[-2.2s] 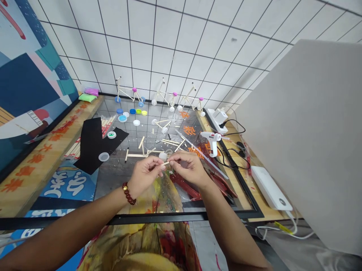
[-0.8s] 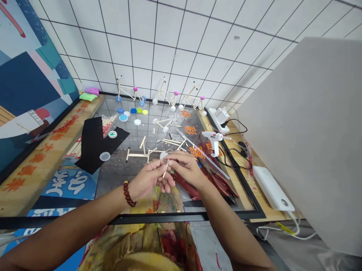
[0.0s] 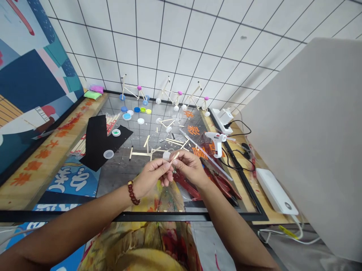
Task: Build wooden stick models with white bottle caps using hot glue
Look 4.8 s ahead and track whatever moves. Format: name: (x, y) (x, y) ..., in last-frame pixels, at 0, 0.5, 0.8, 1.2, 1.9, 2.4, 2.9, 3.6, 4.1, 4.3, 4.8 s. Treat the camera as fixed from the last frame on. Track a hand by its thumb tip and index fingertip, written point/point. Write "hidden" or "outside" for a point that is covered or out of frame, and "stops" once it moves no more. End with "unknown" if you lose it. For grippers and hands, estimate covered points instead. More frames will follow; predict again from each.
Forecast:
short wooden stick: (174, 158) (181, 158) (189, 146) (185, 148) (186, 148) (185, 148) (185, 147) (182, 146) (180, 144) (179, 144) (190, 151)
left hand: (173, 163)/(171, 173) (169, 167)/(167, 169) (134, 143)/(135, 131) (147, 151)/(145, 121) (149, 150)/(147, 123) (149, 149)/(147, 124) (128, 149)/(125, 132) (141, 169)/(145, 169) (129, 162)/(132, 159) (126, 159)/(128, 157) (123, 157)/(125, 154)
right hand: (172, 162)/(172, 164) (179, 157)/(178, 161) (185, 149)/(183, 150) (182, 151)/(180, 154) (183, 151)/(181, 154) (183, 150)/(180, 154) (184, 149)/(180, 152) (175, 171)/(169, 173) (167, 154)/(160, 147) (173, 144)/(168, 145) (197, 153)/(198, 153)

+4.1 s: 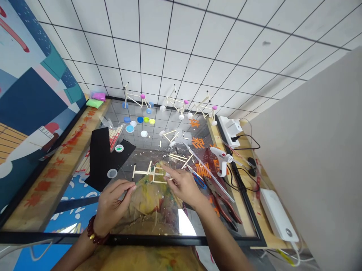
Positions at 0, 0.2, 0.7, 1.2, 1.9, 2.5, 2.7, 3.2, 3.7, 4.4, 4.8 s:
short wooden stick: (184, 170) (183, 170) (194, 173) (172, 175) (175, 165) (168, 171) (169, 172) (166, 171) (162, 169) (188, 171) (190, 171)
left hand: (133, 188)/(135, 187) (129, 186)/(132, 185) (126, 183)/(128, 181) (128, 184)/(130, 181) (130, 170)/(133, 168) (151, 181)/(156, 156) (152, 179)/(158, 158) (152, 176)/(157, 161) (151, 180)/(152, 152) (150, 178)/(152, 175) (152, 175)/(154, 176)
right hand: (170, 178)/(163, 170) (176, 170)/(172, 169) (201, 178)/(202, 176) (170, 181)/(169, 174) (181, 172)/(174, 161) (176, 174)/(172, 171) (176, 175)/(172, 173) (173, 174)/(169, 172) (170, 173)/(166, 171) (190, 174)/(189, 173) (193, 175)/(192, 174)

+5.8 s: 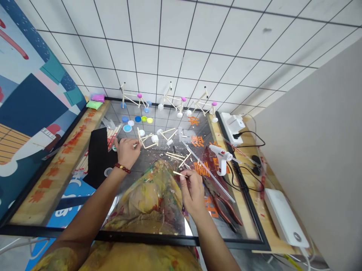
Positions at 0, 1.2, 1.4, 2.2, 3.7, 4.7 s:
short wooden stick: (179, 174) (171, 176) (171, 176) (172, 175) (166, 174) (158, 166)
left hand: (141, 144)/(140, 146) (143, 139)/(138, 124) (143, 138)/(138, 125) (141, 138)/(132, 124) (160, 174)/(161, 176) (154, 166)/(152, 165)
right hand: (183, 178)/(181, 177) (176, 179)/(173, 177) (176, 179)/(173, 178) (176, 178)/(174, 177) (171, 174)/(172, 172) (165, 177)/(164, 168)

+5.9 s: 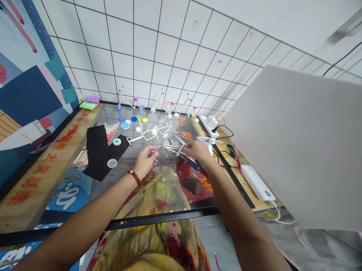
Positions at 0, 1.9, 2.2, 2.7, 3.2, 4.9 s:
red-printed chopstick wrapper: hidden hidden (163, 152) (173, 147) (178, 149) hidden
right hand: (187, 150)/(186, 151) (155, 165)/(153, 163) (173, 149)/(168, 144) (171, 148)/(170, 155) (183, 143)/(174, 148) unknown

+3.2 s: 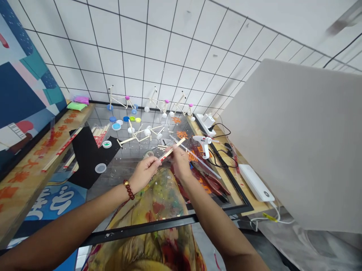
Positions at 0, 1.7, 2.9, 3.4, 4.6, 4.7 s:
long wooden chopstick: hidden hidden (142, 170) (114, 169) stops
long wooden chopstick: hidden hidden (164, 175) (150, 174) (142, 177) (142, 177)
red-handled pliers: (216, 187) (216, 187) (216, 187) (216, 187) (203, 182) (192, 176)
left hand: (162, 161)/(159, 168) (166, 168)/(166, 171) (162, 179)/(168, 179) (155, 165)/(158, 167) (154, 160)/(156, 162) (155, 161)/(157, 164)

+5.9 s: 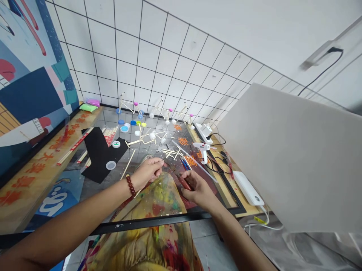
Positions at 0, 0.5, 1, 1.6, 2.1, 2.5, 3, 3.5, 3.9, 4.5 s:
short wooden stick: hidden hidden hidden hidden hidden hidden hidden hidden (163, 161) (157, 157)
long wooden chopstick: (149, 180) (150, 179) (150, 178) (149, 176) (148, 174) (147, 172) (147, 168) (149, 165) (145, 171) (144, 166)
red-handled pliers: (180, 179) (179, 178) (178, 180) (176, 172) (174, 167) (172, 163) (167, 156) (176, 163) (181, 177) (179, 177)
left hand: (167, 162)/(165, 168) (167, 163)/(164, 170) (166, 164)/(166, 171) (162, 161)/(162, 167) (163, 159)/(162, 166) (160, 156)/(160, 163) (157, 153)/(157, 158) (160, 153)/(161, 159) (167, 158)/(164, 162) (160, 151)/(159, 153)
right hand: (183, 191)/(181, 182) (181, 188)/(174, 181) (181, 190)/(173, 177) (180, 177)/(174, 168) (179, 174)/(174, 164) (177, 170)/(172, 161) (175, 163)/(171, 154) (181, 174)/(174, 172) (191, 188)/(173, 179) (178, 188)/(177, 173)

